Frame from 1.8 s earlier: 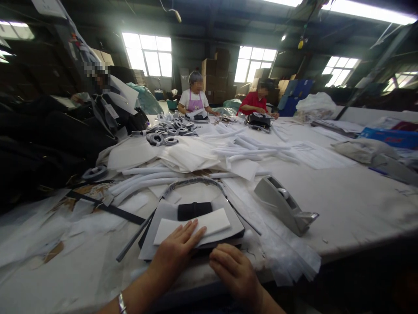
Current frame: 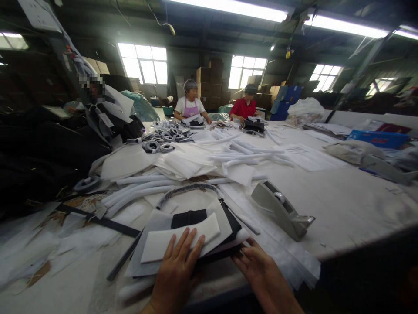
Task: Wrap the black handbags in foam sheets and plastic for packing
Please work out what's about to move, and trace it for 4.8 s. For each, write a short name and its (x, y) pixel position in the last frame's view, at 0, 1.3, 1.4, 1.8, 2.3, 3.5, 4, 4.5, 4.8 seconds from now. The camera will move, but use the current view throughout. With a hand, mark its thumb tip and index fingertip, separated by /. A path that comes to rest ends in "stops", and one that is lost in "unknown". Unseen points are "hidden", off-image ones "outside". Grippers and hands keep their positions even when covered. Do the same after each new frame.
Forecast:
black handbag layered with white foam sheets: (183, 235) (176, 225) (176, 225) (180, 225) (177, 221) (177, 235) (172, 229) (173, 229) (175, 227)
translucent plastic wrapping strip: hidden (253, 221) (252, 222) (216, 253) (215, 246) hidden (220, 265) (218, 268) (217, 249)
left hand: (197, 260)/(203, 238) (169, 239)/(172, 214) (169, 239)/(171, 214) (170, 243)/(177, 217) (166, 239)/(170, 212) (178, 249)/(196, 236) (170, 243)/(186, 222) (170, 248)/(190, 224) (171, 240)/(185, 215)
right hand: (244, 248)/(240, 230) (256, 232)/(249, 234) (253, 227)/(247, 231) (208, 245)/(204, 241) (212, 230)/(205, 218) unknown

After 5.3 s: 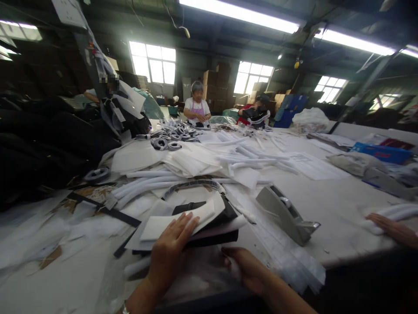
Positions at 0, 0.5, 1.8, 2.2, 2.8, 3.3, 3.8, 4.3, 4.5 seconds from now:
black handbag layered with white foam sheets: (185, 224) (191, 231) hidden (194, 234) (194, 234) (195, 234) (195, 240) stops
translucent plastic wrapping strip: (230, 261) (226, 271) (223, 199) (222, 194) (223, 226) (227, 238) (230, 251) (228, 260) (230, 264)
left hand: (182, 238)/(197, 220) (194, 244)/(210, 234) unknown
right hand: (220, 249)/(221, 255) (232, 274)/(227, 278) (216, 199)/(218, 195) (219, 186)/(220, 186) (231, 240)/(224, 241) (234, 263)/(225, 257) (244, 286)/(229, 283) (238, 296)/(231, 288) (229, 243)/(220, 235)

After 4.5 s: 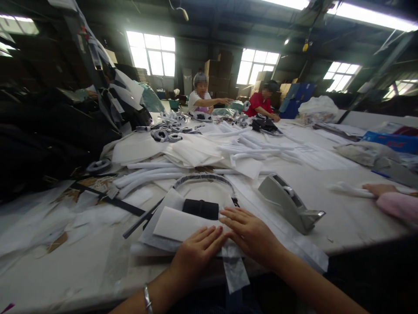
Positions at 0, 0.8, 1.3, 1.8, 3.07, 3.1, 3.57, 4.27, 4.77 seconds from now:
translucent plastic wrapping strip: (231, 249) (228, 231) (227, 228) (229, 229) (228, 230) (228, 230) (240, 292) (231, 239) (230, 236)
left hand: (214, 244)/(228, 234) (218, 246)/(225, 236) (216, 248)/(226, 231) (226, 246)/(226, 233) (219, 254)/(231, 248) (219, 254)/(231, 248) (219, 252)/(231, 248) (221, 254)/(227, 249) (220, 256)/(230, 248)
right hand: (230, 230)/(221, 222) (240, 253)/(230, 239) (235, 242)/(227, 234) (237, 247)/(230, 237) (236, 292)/(234, 284) (234, 292)/(232, 287) outside/(245, 303) (247, 257)/(238, 243) (248, 267)/(241, 270)

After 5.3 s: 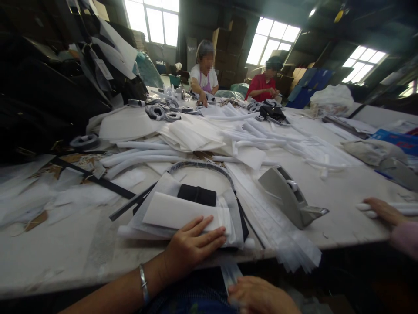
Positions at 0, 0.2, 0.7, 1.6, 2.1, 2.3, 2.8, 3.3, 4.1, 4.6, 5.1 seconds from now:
translucent plastic wrapping strip: (225, 235) (225, 226) (225, 225) (229, 226) (226, 223) (227, 223) (226, 225) (228, 224) (227, 225) (228, 229) (225, 226)
piece of clear tape: hidden hidden hidden hidden hidden hidden (322, 210) (328, 221) (276, 239) (220, 219) (220, 216)
left hand: (212, 244)/(225, 240) (214, 246)/(224, 240) (212, 241)/(220, 238) (214, 241)/(227, 232) (208, 239)/(226, 230) (208, 239)/(227, 230) (208, 240)/(226, 231) (211, 240)/(227, 230) (210, 239)/(228, 230) (214, 239)/(225, 229) (215, 231)/(223, 228)
right hand: (240, 300)/(231, 297) (239, 237)/(234, 237) (224, 212)/(223, 215) (224, 207)/(225, 204) (312, 192)/(308, 194) (306, 190)/(303, 197) (331, 194)/(331, 198) (327, 217)/(330, 225) (278, 236)/(280, 242) (224, 223)/(225, 222) (223, 224)/(224, 216)

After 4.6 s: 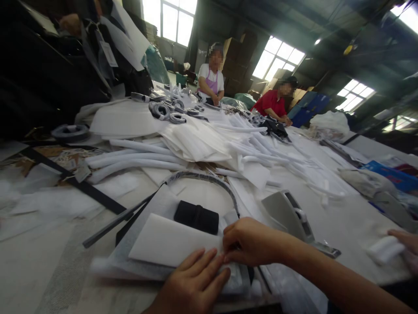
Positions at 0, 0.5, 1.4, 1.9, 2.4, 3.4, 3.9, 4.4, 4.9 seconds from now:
black handbag layered with white foam sheets: (182, 242) (181, 243) (183, 243) hidden hidden (185, 242) (187, 242) (185, 247) (195, 235)
translucent plastic wrapping strip: (234, 272) (232, 269) (230, 255) hidden hidden (231, 266) (230, 255) (230, 250) (232, 231)
piece of clear tape: (223, 255) (222, 247) (224, 243) (221, 238) (222, 235) (223, 238) hidden hidden hidden
left hand: (216, 285)/(229, 271) (220, 276)/(228, 270) (221, 278)/(227, 270) unknown
right hand: (229, 261)/(229, 258) (225, 259)/(227, 247) (221, 237)/(227, 227) (221, 233)/(223, 220) (222, 240)/(214, 209) (220, 252)/(219, 210) (215, 224)/(217, 218) (226, 289)/(223, 268) (240, 252)/(225, 244)

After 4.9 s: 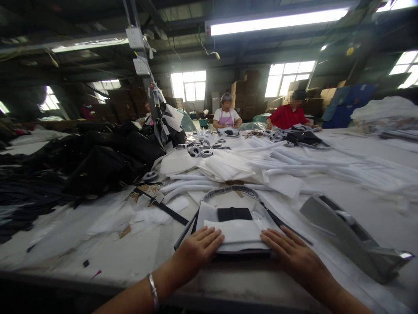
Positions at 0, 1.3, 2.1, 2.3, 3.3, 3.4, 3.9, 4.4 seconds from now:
black handbag layered with white foam sheets: (234, 231) (237, 229) (237, 219) (238, 218) (234, 216) (234, 214) (230, 209) (231, 207)
translucent plastic wrapping strip: (263, 227) (271, 226) (268, 209) (270, 207) (266, 201) (265, 197) (263, 190) (263, 191)
translucent plastic wrapping strip: hidden hidden (328, 256) (333, 262) (313, 239) (301, 237) (255, 267) (241, 267)
left hand: (214, 248)/(223, 237) (219, 256)/(225, 237) (214, 242)/(222, 224) (214, 239)/(221, 220) (213, 233)/(216, 214) (212, 232)/(215, 213) (208, 228)/(211, 208) (207, 230)/(212, 209)
right hand: (278, 250)/(260, 239) (229, 270)/(231, 273) (348, 258)/(338, 253) (347, 265)/(341, 263) (318, 238)/(319, 244) (302, 240)/(304, 245) (252, 261)/(250, 252) (235, 240)/(225, 232)

